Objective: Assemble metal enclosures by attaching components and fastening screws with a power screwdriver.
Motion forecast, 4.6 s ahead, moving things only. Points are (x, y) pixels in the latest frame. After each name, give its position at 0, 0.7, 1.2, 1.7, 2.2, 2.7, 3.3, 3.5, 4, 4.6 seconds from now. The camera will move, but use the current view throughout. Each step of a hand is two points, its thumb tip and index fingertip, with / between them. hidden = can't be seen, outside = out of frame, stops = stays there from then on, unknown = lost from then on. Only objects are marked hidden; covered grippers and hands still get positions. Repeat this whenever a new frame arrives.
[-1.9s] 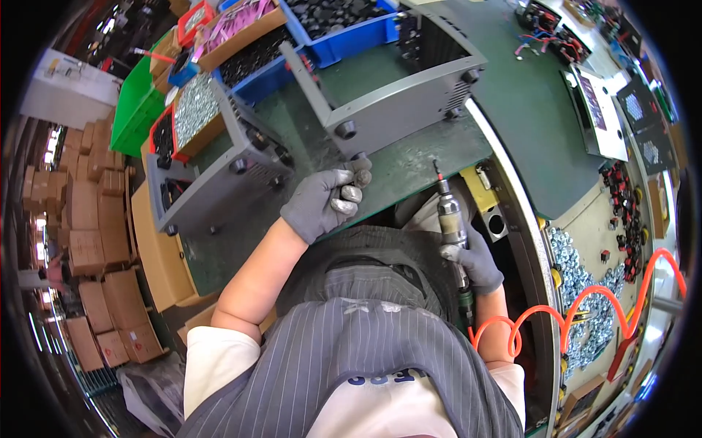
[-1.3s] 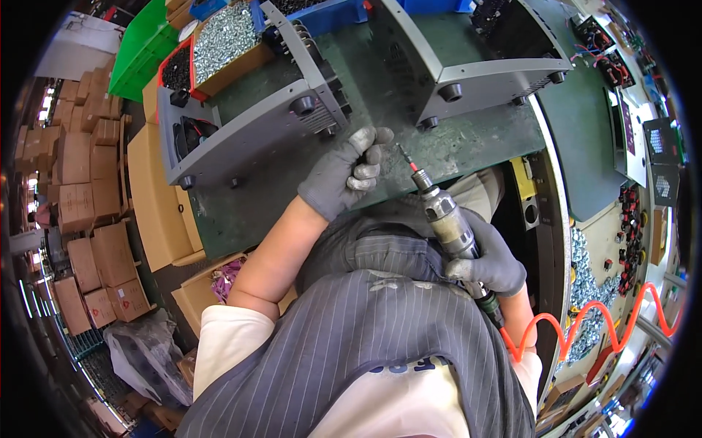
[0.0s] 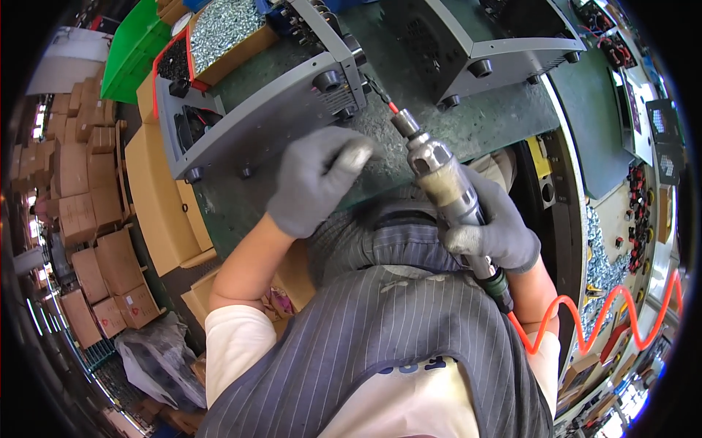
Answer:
pneumatic screwdriver with orange hose: (452, 197) (434, 189) (433, 181) (480, 179) (487, 204) (471, 209) (461, 219) (469, 224) (460, 178) (459, 175)
gray enclosure with fan and front panel: (263, 109) (265, 107) (268, 99) (308, 83) (310, 91) (310, 91) (310, 91) (310, 91) (303, 94) (304, 98)
left hand: (369, 144)/(376, 154) (322, 94)/(266, 92) (333, 92)/(279, 89) (381, 60)/(327, 56) (381, 128)/(402, 122) (373, 119)/(399, 120) (391, 125)/(406, 134) (413, 143)/(417, 148) (354, 99)/(338, 70) (354, 99)/(342, 80)
right hand: (446, 245)/(433, 179) (426, 231)/(416, 172) (430, 216)/(414, 172) (481, 220)/(457, 164) (491, 242)/(472, 187) (479, 251)/(454, 202) (470, 265)/(444, 208) (482, 270)/(448, 215) (459, 210)/(442, 160) (451, 202)/(442, 161)

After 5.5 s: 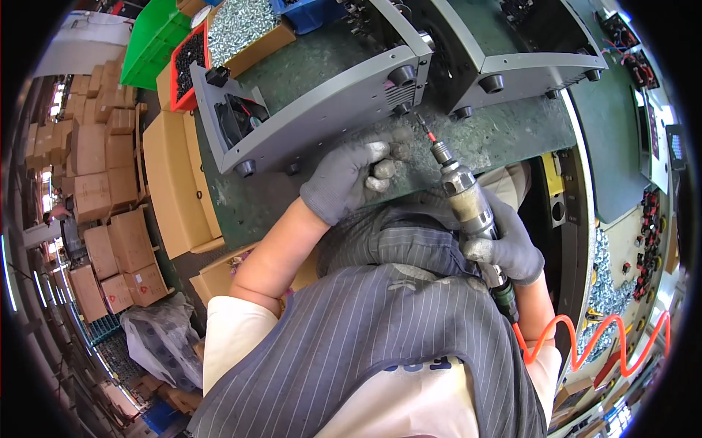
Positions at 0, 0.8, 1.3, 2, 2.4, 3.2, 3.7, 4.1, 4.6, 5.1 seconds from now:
pneumatic screwdriver with orange hose: (472, 210) (456, 237) (468, 228) (473, 191) (461, 185) (465, 191) (467, 205) (570, 261) (576, 244) (585, 226)
gray enclosure with fan and front panel: (316, 104) (316, 104) (316, 104) (316, 104) (321, 101) (311, 95) (311, 95) (311, 95) (332, 112) (318, 72)
gray enclosure with fan and front panel: (518, 60) (518, 60) (518, 60) (518, 60) (518, 60) (518, 60) (518, 60) (518, 60) (518, 60) (529, 46)
left hand: (386, 142)/(406, 137) (385, 128)/(404, 145) (389, 121)/(414, 137) (404, 197)/(400, 183) (370, 103)/(385, 84) outside (158, 61)/(173, 50) (195, 66)/(200, 51) (206, 127)/(220, 122) (151, 72)/(183, 60)
right hand: (469, 254)/(460, 188) (455, 274)/(441, 221) (462, 273)/(448, 214) (457, 226)/(473, 155) (444, 214)/(465, 150) (452, 217)/(469, 154) (464, 238)/(475, 173) (560, 270)/(564, 243) (561, 214)/(565, 222) (566, 59)/(574, 55)

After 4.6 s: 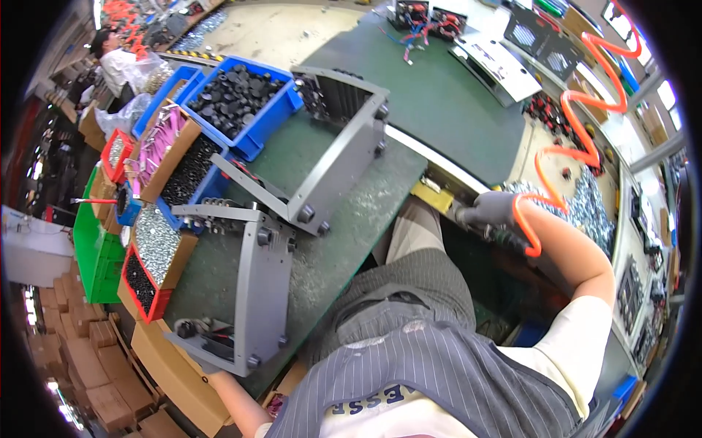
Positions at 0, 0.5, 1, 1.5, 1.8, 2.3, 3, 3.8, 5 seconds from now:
pneumatic screwdriver with orange hose: (488, 224) (482, 203) stops
gray enclosure with fan and front panel: (247, 287) (214, 281) (248, 147) (348, 19) (348, 20) (348, 20) hidden hidden hidden
gray enclosure with fan and front panel: (329, 153) (323, 146) (474, 84) (251, 13) stops
green conveyor pallet: (439, 93) (439, 93) (439, 93) (419, 89) (404, 77) (333, 43) (269, 17) stops
light gray conveyor pallet with parts: hidden hidden hidden hidden hidden (630, 209) (630, 209) (630, 209) (637, 244)
left hand: (179, 331)/(187, 324) (123, 312)/(137, 293) (167, 152)/(180, 138) (311, 6)/(318, 9) (318, 97)/(312, 84) (307, 145)/(303, 128) (298, 147)/(296, 132) (298, 140)/(296, 127) (291, 142)/(290, 132)
right hand: (461, 215)/(473, 215) (348, 130)/(359, 111) (506, 68)/(493, 63) (508, 159)/(510, 150) (485, 141)/(477, 148) (372, 85)/(357, 100) (550, 144)/(564, 149) (538, 191)/(541, 193) (606, 274)/(613, 275)

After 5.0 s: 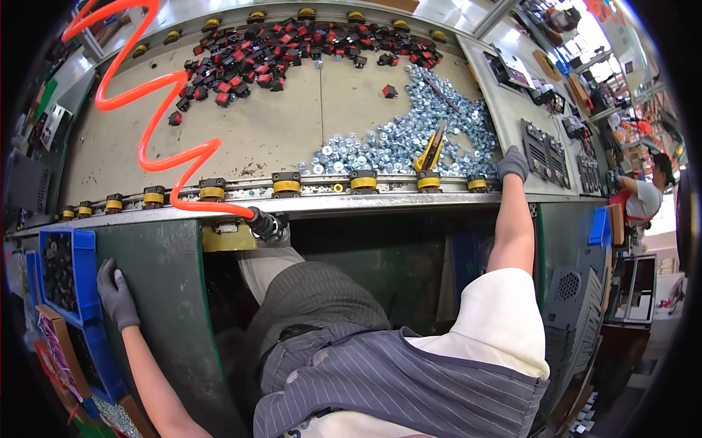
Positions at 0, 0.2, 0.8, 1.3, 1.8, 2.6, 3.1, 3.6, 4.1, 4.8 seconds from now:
light gray conveyor pallet with parts: (524, 115) (515, 112) (459, 131) (305, 113) (176, 154) (168, 150) (180, 155) stops
pink-sleeved metal strip: hidden hidden hidden hidden hidden (44, 340) (125, 303) (135, 232) (183, 171) hidden
pink-sleeved metal strip: hidden hidden hidden hidden hidden (46, 342) (147, 305) stops
left hand: (117, 272)/(112, 262) (116, 274)/(111, 264) (119, 266)/(116, 257) (132, 277)/(126, 266) (75, 369)/(71, 365) (50, 334)/(53, 338) (132, 314)/(123, 309) (125, 244)/(123, 233) (168, 151)/(161, 147) (158, 137)/(153, 138)
right hand: (505, 156)/(513, 153) (500, 158)/(504, 153) (369, 147)/(378, 143) (450, 138)/(451, 134) (356, 131)/(356, 123) (354, 135)/(356, 130) (356, 120)/(348, 115) (277, 123)/(269, 118) (212, 143)/(195, 139) (206, 143)/(202, 141)

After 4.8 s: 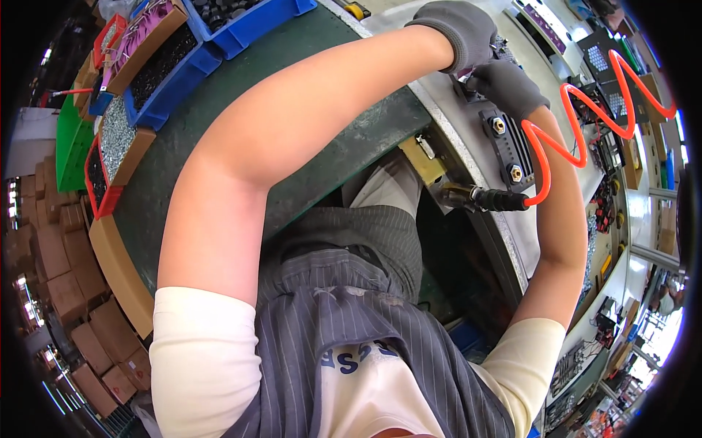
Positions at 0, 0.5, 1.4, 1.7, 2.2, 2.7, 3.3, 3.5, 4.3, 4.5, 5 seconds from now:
pink-sleeved metal strip: (293, 99) (293, 99) (293, 99) (293, 101) (420, 100) (516, 145) (525, 154) (526, 155) (529, 157) stops
left hand: (491, 48)/(478, 37) (477, 49)/(472, 44) (292, 44)/(287, 25) (268, 102)/(258, 83) (415, 83)/(413, 75) (528, 155)/(527, 145) (533, 156)/(532, 142) (533, 159)/(531, 143) (523, 144)/(523, 119) (477, 131)/(483, 110) (434, 140)/(449, 120)
right hand: (482, 85)/(478, 79) (482, 75)/(478, 68) (488, 75)/(492, 69) (489, 81)/(492, 79) (564, 161)/(557, 150) (538, 185)/(537, 162) (521, 177)/(519, 167) (523, 180)/(525, 170) (525, 170)/(534, 166) (546, 159)/(550, 163) (571, 203)/(592, 196)

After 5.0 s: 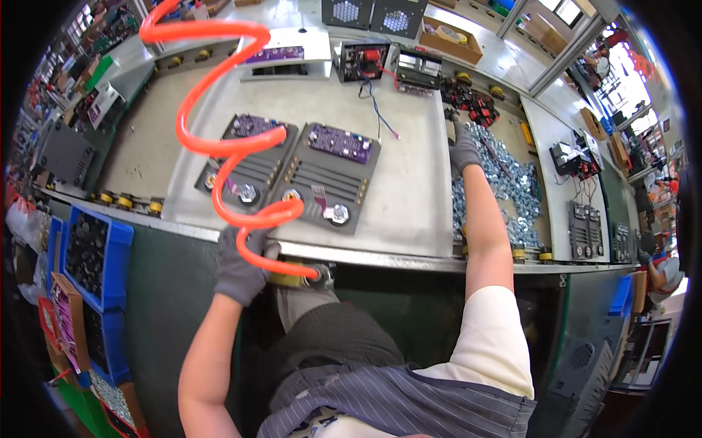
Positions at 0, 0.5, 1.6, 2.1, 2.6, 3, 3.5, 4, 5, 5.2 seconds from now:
red and black rocker switches: hidden (453, 109) (399, 193) stops
bare gray U-shaped metal chassis: (581, 364) (581, 364) (581, 364) (581, 350) (581, 350) (577, 331) (580, 333) outside (200, 379) (205, 384)
bare gray U-shaped metal chassis: hidden hidden hidden (594, 345) (593, 347) (599, 323) (618, 269) (411, 270) (222, 276) (212, 282)
left hand: (276, 249)/(271, 225) (278, 249)/(269, 228) (245, 242)/(230, 197) (238, 235)/(228, 193) (230, 230)/(226, 194) (238, 236)/(233, 198) (251, 235)/(243, 196) (209, 328)/(250, 270) (221, 404)/(212, 393) (237, 405)/(226, 389)
right hand: (448, 139)/(457, 113) (444, 121)/(451, 108) (554, 239)/(572, 220) (599, 325)/(611, 322) (593, 331)/(605, 327) (592, 306)/(606, 312) (610, 300)/(614, 291) (502, 344)/(537, 298) (257, 250)/(254, 244) (242, 272)/(239, 251)

